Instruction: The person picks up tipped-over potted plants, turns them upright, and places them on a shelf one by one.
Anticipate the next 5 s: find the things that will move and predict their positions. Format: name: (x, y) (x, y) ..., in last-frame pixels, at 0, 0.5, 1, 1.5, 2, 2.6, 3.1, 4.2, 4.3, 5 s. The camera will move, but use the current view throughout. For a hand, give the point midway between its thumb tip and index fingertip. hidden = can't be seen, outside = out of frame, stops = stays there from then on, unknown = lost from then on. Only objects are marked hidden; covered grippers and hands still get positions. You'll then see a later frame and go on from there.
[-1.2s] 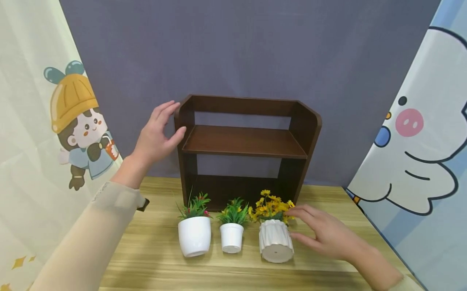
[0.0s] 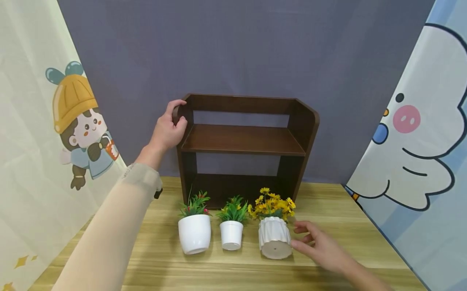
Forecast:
right hand: (295, 235) (288, 237) (283, 235) (281, 236) (278, 236) (280, 235) (280, 237) (283, 236) stops

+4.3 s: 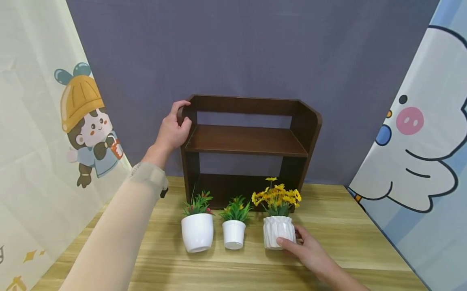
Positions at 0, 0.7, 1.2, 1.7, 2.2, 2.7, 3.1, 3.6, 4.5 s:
right hand: (285, 236) (288, 237) (288, 240) (287, 235) (284, 229) (283, 227) (283, 226) (281, 228) (285, 226)

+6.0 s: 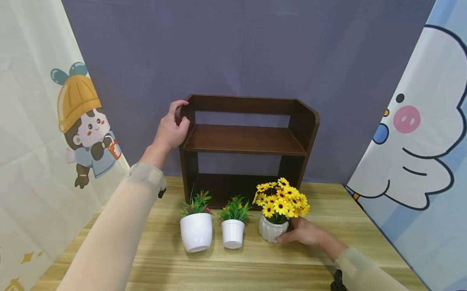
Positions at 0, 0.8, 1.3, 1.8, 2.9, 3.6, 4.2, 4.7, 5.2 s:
yellow daisies in ribbed white pot: (274, 222) (275, 222) (278, 219) (282, 210) (285, 189) (285, 156) (287, 135) (285, 129) (284, 127)
right hand: (280, 225) (279, 225) (282, 219) (285, 213) (288, 194) (287, 163) (290, 139) (289, 132) (287, 131)

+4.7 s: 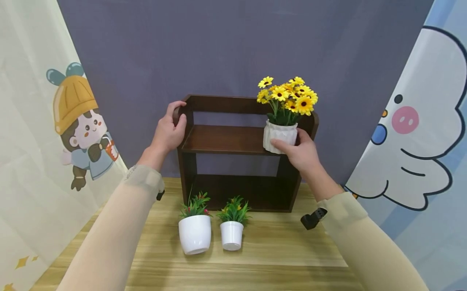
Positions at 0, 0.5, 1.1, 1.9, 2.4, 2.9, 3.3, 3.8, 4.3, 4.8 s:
right hand: (286, 132) (284, 131) (282, 130) (280, 132) (284, 132) (282, 132) (282, 132) (282, 132) (286, 136) (285, 158)

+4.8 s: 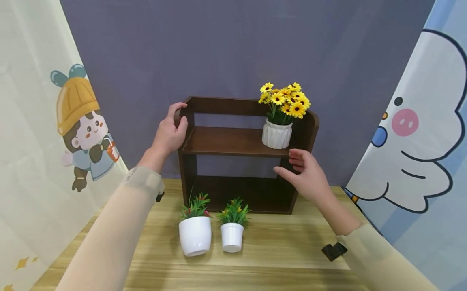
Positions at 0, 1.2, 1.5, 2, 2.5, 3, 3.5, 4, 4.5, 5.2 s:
right hand: (287, 159) (261, 234) (256, 239) (246, 240) (239, 238) (236, 236) (236, 236) (240, 235) (242, 235) (244, 234)

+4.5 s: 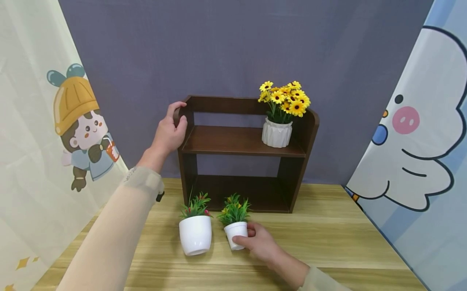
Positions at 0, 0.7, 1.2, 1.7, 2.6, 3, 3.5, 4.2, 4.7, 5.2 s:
right hand: (242, 234) (245, 234) (246, 232) (247, 231) (246, 229) stops

